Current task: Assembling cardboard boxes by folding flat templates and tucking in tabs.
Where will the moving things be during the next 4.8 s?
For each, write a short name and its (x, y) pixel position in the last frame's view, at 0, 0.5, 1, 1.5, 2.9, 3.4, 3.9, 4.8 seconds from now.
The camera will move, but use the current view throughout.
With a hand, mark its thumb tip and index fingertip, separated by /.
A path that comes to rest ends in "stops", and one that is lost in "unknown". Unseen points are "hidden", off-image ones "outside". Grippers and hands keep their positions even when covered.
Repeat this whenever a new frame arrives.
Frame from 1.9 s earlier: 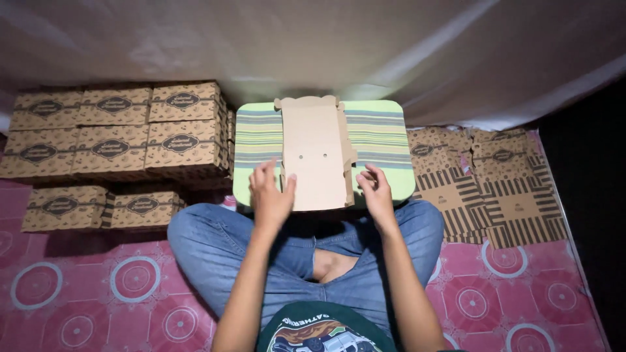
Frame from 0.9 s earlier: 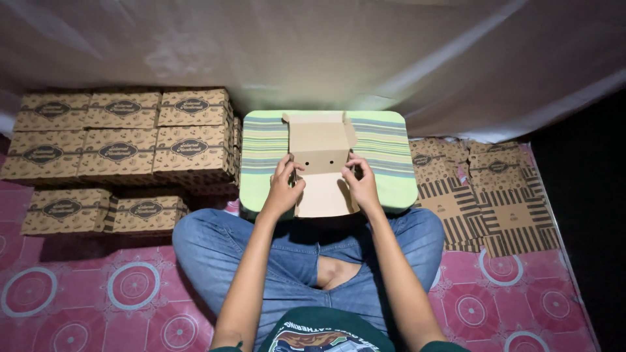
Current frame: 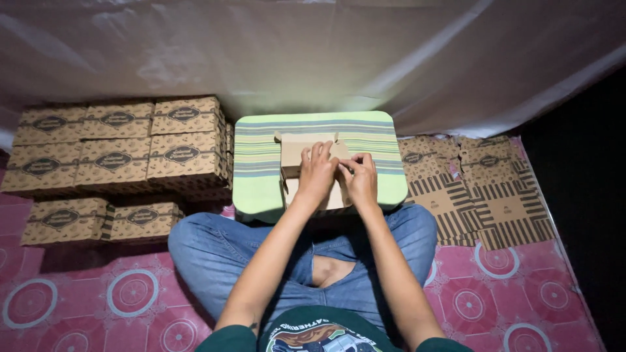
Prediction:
printed brown cardboard box: (313, 170) (313, 176) (312, 175) (314, 175) (316, 175) (318, 177) (320, 178) (321, 183)
left hand: (334, 168)/(336, 166) (292, 173)/(289, 172) (283, 195)/(284, 168) (280, 183)/(271, 165) (285, 185)/(279, 175) (286, 185)/(280, 176) (283, 189)/(281, 184) (300, 184)/(287, 171)
right hand: (339, 168)/(340, 163) (338, 168)/(340, 166) (281, 186)/(286, 179) (293, 182)/(289, 179) (291, 187)/(287, 182) (289, 189)/(287, 184) (290, 189)/(296, 184) (356, 191)/(358, 186)

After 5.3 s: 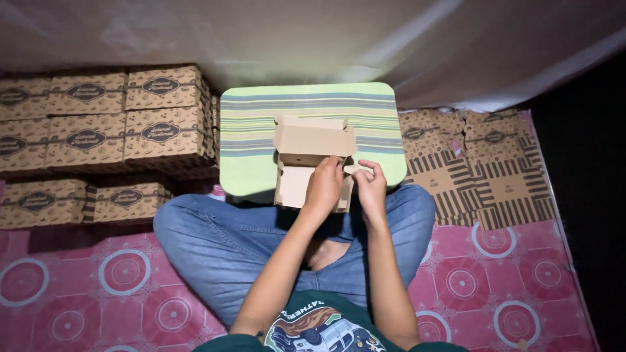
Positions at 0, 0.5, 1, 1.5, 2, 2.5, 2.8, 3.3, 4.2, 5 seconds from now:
left hand: (339, 169)/(341, 165) (337, 173)/(341, 166) (336, 175)/(339, 167) (337, 177)/(339, 171) (339, 178)/(343, 171) (338, 175)/(341, 169) (339, 174)/(342, 169) (340, 176)/(343, 170) (335, 175)/(339, 164) (272, 138)/(253, 126)
right hand: (356, 175)/(358, 162) (348, 170)/(356, 162) (347, 169)/(354, 163) (346, 170)/(354, 163) (344, 168)/(350, 165) (349, 167)/(351, 166) (348, 167)/(352, 165) (345, 166)/(349, 162) (341, 168)/(340, 157) (354, 169)/(353, 159)

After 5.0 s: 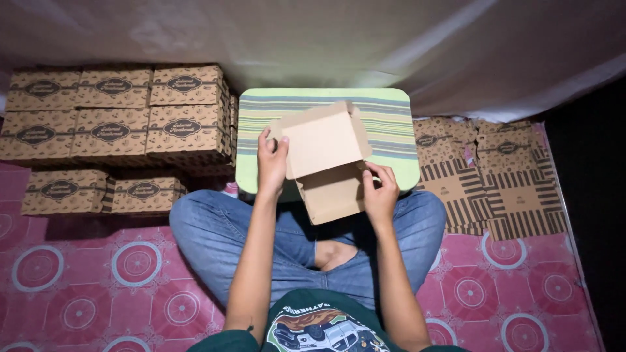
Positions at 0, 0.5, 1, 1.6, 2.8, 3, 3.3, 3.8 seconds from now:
printed brown cardboard box: (326, 164) (326, 165) (327, 161) (346, 170) (343, 179) stops
left hand: (286, 138)/(268, 126) (272, 137)/(270, 137) (280, 144)/(278, 119) (303, 151)/(305, 133) (304, 147)/(308, 145) (308, 148)/(314, 147) (310, 151)/(316, 145) (316, 155)/(310, 140)
right hand: (366, 173)/(365, 163) (365, 174)/(365, 165) (362, 172)/(364, 162) (308, 137)/(308, 131) (313, 154)/(315, 145) (314, 154)/(318, 146) (311, 154)/(318, 147) (321, 154)/(322, 151)

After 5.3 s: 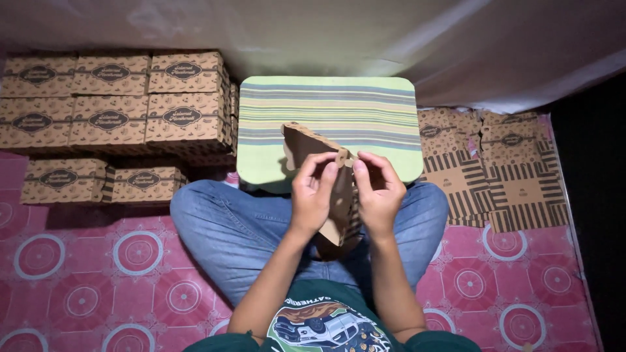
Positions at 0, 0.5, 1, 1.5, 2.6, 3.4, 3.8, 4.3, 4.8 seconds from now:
printed brown cardboard box: (331, 181) (336, 184) (338, 185) (335, 186) (334, 184) (342, 188) (341, 159) (332, 126) (337, 137)
left hand: (339, 164)/(342, 154) (345, 168)/(346, 160) (347, 165)/(351, 159) (347, 167)/(347, 161) (346, 164)/(348, 154) (325, 168)/(333, 159) (294, 131)/(288, 108) (291, 97)/(295, 78) (304, 151)/(311, 136)
right hand: (357, 160)/(360, 151) (357, 161)/(360, 156) (363, 160)/(367, 154) (356, 164)/(357, 160) (352, 163)/(353, 156) (378, 153)/(382, 144) (383, 121)/(391, 110) (367, 93)/(371, 72) (376, 147)/(367, 130)

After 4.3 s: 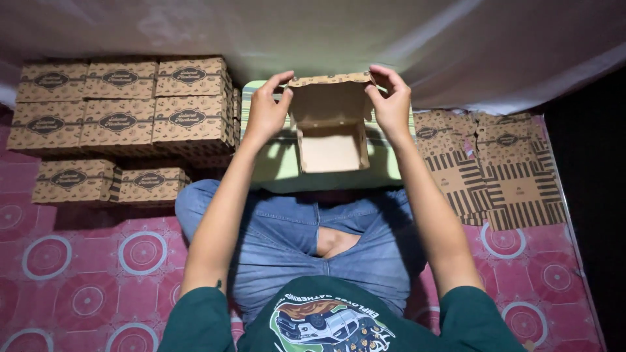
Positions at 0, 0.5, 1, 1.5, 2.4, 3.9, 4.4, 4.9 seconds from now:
printed brown cardboard box: (331, 122) (335, 133) (334, 138) (335, 139) (336, 138) (326, 138) (256, 156) (110, 190)
left hand: (289, 92)/(293, 72) (302, 148)/(310, 132) (303, 166)/(308, 152) (302, 167)/(308, 154) (326, 144)/(325, 120) (311, 141)/(286, 111) (244, 177)/(216, 169) (78, 211)/(80, 223)
right hand: (367, 88)/(370, 66) (376, 143)/(367, 126) (370, 159)/(362, 146) (370, 163)/(363, 150) (351, 141)/(352, 123) (348, 141)/(366, 116) (290, 164)/(303, 138) (340, 158)/(339, 143)

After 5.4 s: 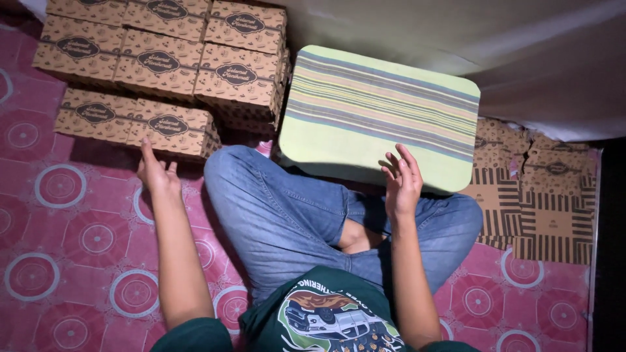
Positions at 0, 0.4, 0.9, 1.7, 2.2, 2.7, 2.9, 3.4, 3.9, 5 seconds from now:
flat printed cardboard box template: (494, 180) (494, 180) (494, 180) (494, 180) (494, 180) (494, 180) (494, 180) (494, 180) (485, 174) (570, 184)
left hand: (144, 137)/(144, 150) (137, 136)/(134, 149) (352, 126)/(350, 100) (355, 117)/(344, 90) stops
right hand: (402, 160)/(402, 146) (428, 173)/(425, 160) (439, 148)/(462, 134) (489, 151)/(503, 139) (475, 149)/(474, 119) (473, 150)/(468, 120) (467, 151)/(462, 125) (462, 153)/(456, 131) (465, 150)/(459, 127) (592, 167)/(575, 154)

